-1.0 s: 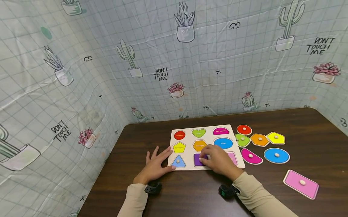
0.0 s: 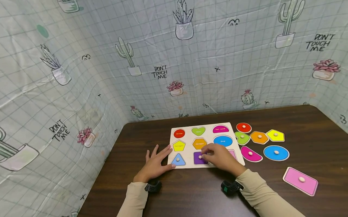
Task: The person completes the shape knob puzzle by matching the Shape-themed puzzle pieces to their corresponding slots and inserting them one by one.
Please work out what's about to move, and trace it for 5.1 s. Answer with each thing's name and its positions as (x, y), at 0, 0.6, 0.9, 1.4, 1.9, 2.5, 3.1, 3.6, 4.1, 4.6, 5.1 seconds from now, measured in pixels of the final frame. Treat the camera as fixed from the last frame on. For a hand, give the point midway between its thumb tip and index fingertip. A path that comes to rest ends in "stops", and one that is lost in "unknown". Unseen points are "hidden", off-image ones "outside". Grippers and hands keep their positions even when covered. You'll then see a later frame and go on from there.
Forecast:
pink rectangle puzzle piece: (301, 181) (301, 181) (301, 181) (301, 181) (301, 181) (301, 181) (299, 181) (299, 181) (298, 181) (295, 174) (297, 171)
right hand: (202, 155) (215, 152) (225, 153) (248, 150) (272, 154) (289, 166) (290, 171) (290, 172) (297, 176) (292, 171) (294, 168)

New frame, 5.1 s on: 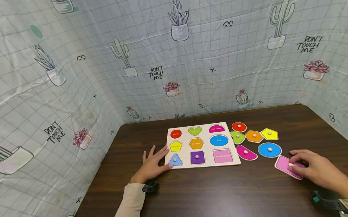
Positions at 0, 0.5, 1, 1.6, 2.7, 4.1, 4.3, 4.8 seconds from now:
pink rectangle puzzle piece: (290, 168) (291, 165) (292, 161) (290, 157) (271, 142) (243, 135) (239, 136) (235, 137)
right hand: (287, 165) (290, 164) (290, 159) (288, 155) (271, 141) (243, 133) (239, 134) (235, 136)

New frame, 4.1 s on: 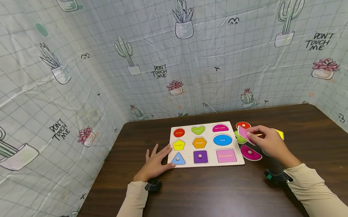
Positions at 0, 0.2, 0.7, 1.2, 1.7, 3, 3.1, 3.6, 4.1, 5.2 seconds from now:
pink rectangle puzzle piece: (247, 136) (244, 136) (240, 137) (234, 141) (229, 146) (227, 154) stops
right hand: (247, 133) (243, 134) (239, 136) (233, 140) (229, 144) (227, 152) stops

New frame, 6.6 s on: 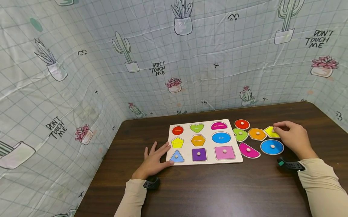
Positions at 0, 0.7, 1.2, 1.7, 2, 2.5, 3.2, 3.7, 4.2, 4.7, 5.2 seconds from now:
yellow pentagon puzzle piece: (273, 132) (273, 132) (273, 132) (273, 132) (273, 132) (274, 132) (274, 131) (274, 131) (274, 130) (272, 127) (267, 126)

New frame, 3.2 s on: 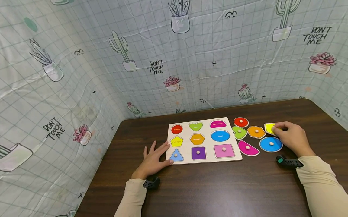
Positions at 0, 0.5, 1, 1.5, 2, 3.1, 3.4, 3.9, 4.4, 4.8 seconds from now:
yellow pentagon puzzle piece: (272, 129) (273, 129) (272, 128) (270, 125) (266, 123) (255, 126) (254, 127) (249, 124) (233, 123) (222, 124)
right hand: (274, 127) (274, 127) (274, 125) (272, 122) (268, 121) (257, 123) (255, 123) (250, 121) (233, 120) (223, 121)

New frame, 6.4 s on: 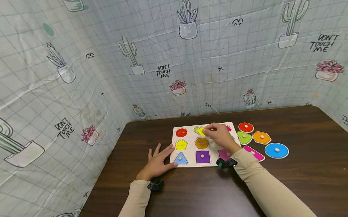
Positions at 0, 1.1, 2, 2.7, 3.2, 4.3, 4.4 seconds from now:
yellow pentagon puzzle piece: (202, 131) (188, 139) (182, 144) stops
right hand: (204, 131) (190, 138) (183, 140) stops

